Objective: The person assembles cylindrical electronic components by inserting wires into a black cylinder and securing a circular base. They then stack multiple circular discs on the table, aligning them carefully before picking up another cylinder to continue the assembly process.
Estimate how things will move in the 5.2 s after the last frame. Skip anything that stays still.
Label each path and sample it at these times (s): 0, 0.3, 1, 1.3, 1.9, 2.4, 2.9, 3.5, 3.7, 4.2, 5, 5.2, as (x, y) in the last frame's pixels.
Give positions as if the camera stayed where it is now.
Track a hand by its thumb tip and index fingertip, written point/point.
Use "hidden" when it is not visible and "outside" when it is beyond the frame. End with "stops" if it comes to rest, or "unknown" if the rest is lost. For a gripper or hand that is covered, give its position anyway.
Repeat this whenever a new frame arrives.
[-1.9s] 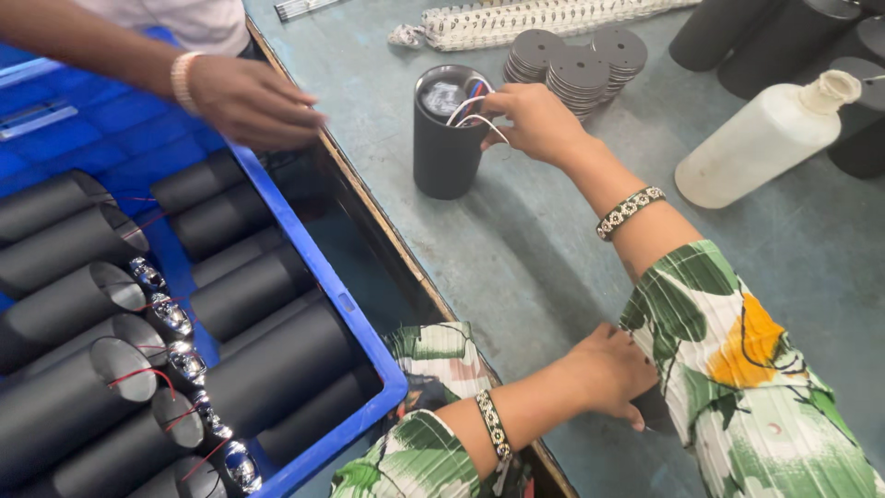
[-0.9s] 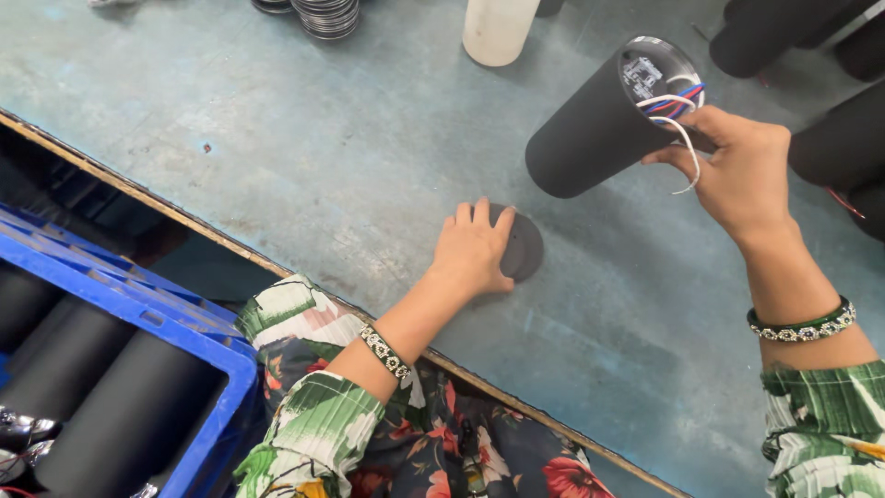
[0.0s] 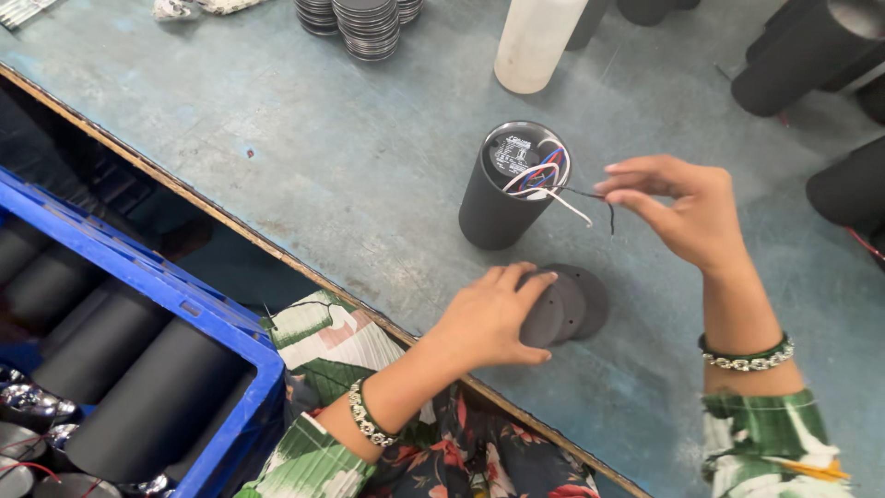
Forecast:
black cylinder with white and black wires: (509, 187) (509, 187) (509, 187) (509, 187) (509, 187) (509, 187) (509, 187) (509, 187) (509, 187) (509, 187) (533, 195) (535, 198)
black round base disc with holes: (542, 308) (481, 255) (440, 238) (432, 235) (424, 233) (434, 227) (445, 209) (564, 155) (577, 150) (609, 167) (572, 151) (572, 152)
left hand: (543, 361)/(550, 272) (500, 294)/(489, 214) (415, 220)/(455, 192) (387, 213)/(448, 184) (378, 210)/(444, 182) (409, 225)/(426, 179) (479, 248)/(418, 163) (596, 215)/(534, 91) (604, 212)/(566, 82) (602, 213)/(641, 100) (588, 195)/(593, 133) (591, 192)/(593, 132)
right hand: (616, 195)/(615, 170) (578, 205)/(585, 173) (558, 230)/(528, 225) (493, 226)/(467, 208) (465, 197)/(450, 192) (450, 199)/(440, 189) (503, 205)/(482, 195) (586, 178)/(591, 160) (613, 166)/(621, 140) (608, 184)/(616, 171) (635, 162)/(646, 135) (640, 160)/(657, 129)

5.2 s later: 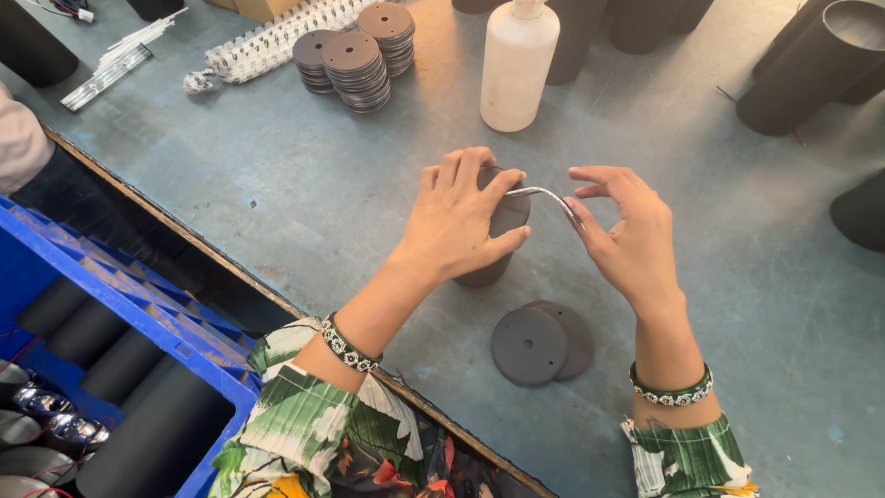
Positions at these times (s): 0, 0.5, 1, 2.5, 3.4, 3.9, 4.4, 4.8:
black cylinder with white and black wires: (488, 238) (488, 237) (488, 236) (450, 384) (460, 413) (478, 408) (476, 416) (485, 405)
left hand: (523, 235)/(518, 178) (530, 233)/(525, 180) (537, 225)/(519, 172) (319, 366)/(356, 318) (339, 447)/(362, 370) (333, 431)/(357, 360) (332, 464)/(358, 375) (369, 470)/(386, 398)
right hand: (564, 203)/(575, 173) (566, 204)/(582, 171) (566, 201)/(582, 169) (466, 448)/(515, 344) (532, 414)/(506, 358) (514, 483)/(545, 358) (536, 459)/(530, 353) (553, 406)/(525, 345)

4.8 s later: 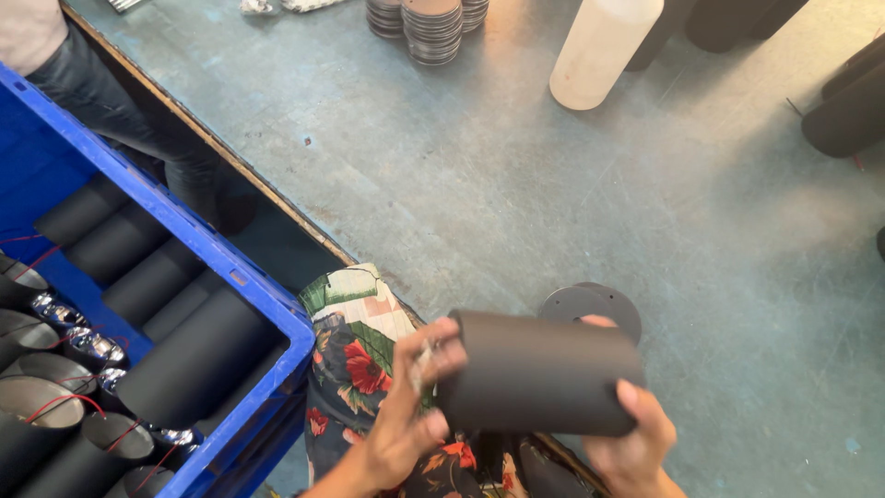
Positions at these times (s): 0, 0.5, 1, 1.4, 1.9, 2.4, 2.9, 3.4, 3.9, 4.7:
black cylinder with white and black wires: (539, 373) (532, 389) (554, 398) (573, 399) (565, 364) (497, 347) (461, 360) (468, 348) (488, 77) outside
black round base disc with holes: hidden hidden hidden hidden (471, 346) (457, 312) (438, 300) (460, 311) (494, 32) outside
left hand: (443, 417)/(460, 350) (409, 375)/(435, 320) (423, 405)/(444, 330) (418, 436)/(439, 352) (442, 397)/(454, 307) (502, 405)/(487, 323) (450, 397)/(449, 304) (482, 399)/(447, 287) (436, 305)/(416, 257) (471, 333)/(486, 317)
right hand: (631, 380)/(588, 320) (574, 466)/(630, 358) (617, 477)/(655, 355) (644, 480)/(637, 352) (656, 396)/(621, 307) (584, 345)/(522, 333) (517, 437)/(494, 333) (491, 415)/(480, 325) (463, 116)/(520, 58) outside/(607, 3)

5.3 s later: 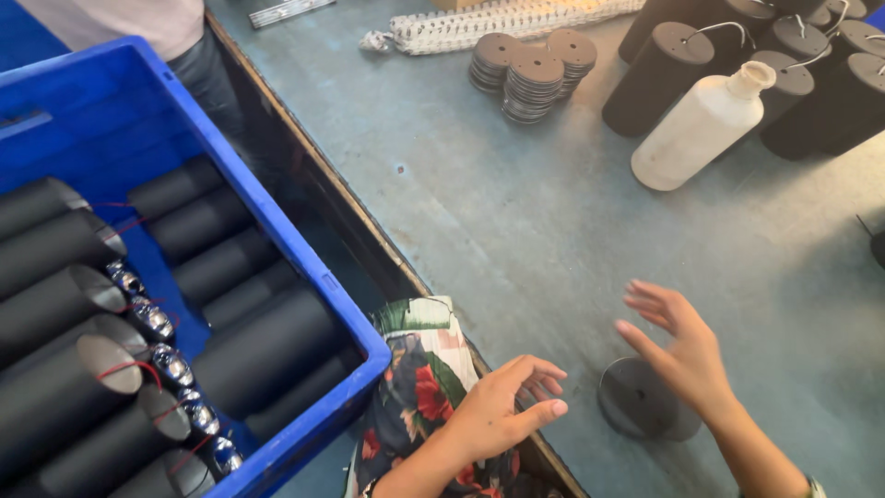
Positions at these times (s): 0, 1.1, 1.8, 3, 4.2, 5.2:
black round base disc with holes: (637, 396) (629, 384) (629, 369) (669, 361) stops
black round base disc with holes: (683, 419) (641, 414) (639, 405) (649, 389) stops
black cylinder with red and black wires: (270, 353) (270, 353) (270, 353) (270, 353) (474, 263) (535, 273)
left hand: (563, 407)/(561, 377) (617, 405)/(619, 376) (620, 409)/(617, 346) (376, 432)/(387, 387) (471, 348)/(442, 212) (400, 100)/(384, 94)
right hand: (624, 328)/(636, 284) (609, 419)/(646, 351) (615, 406)/(652, 341) (644, 356)/(663, 336) (553, 409)/(557, 383) (557, 389)/(563, 369)

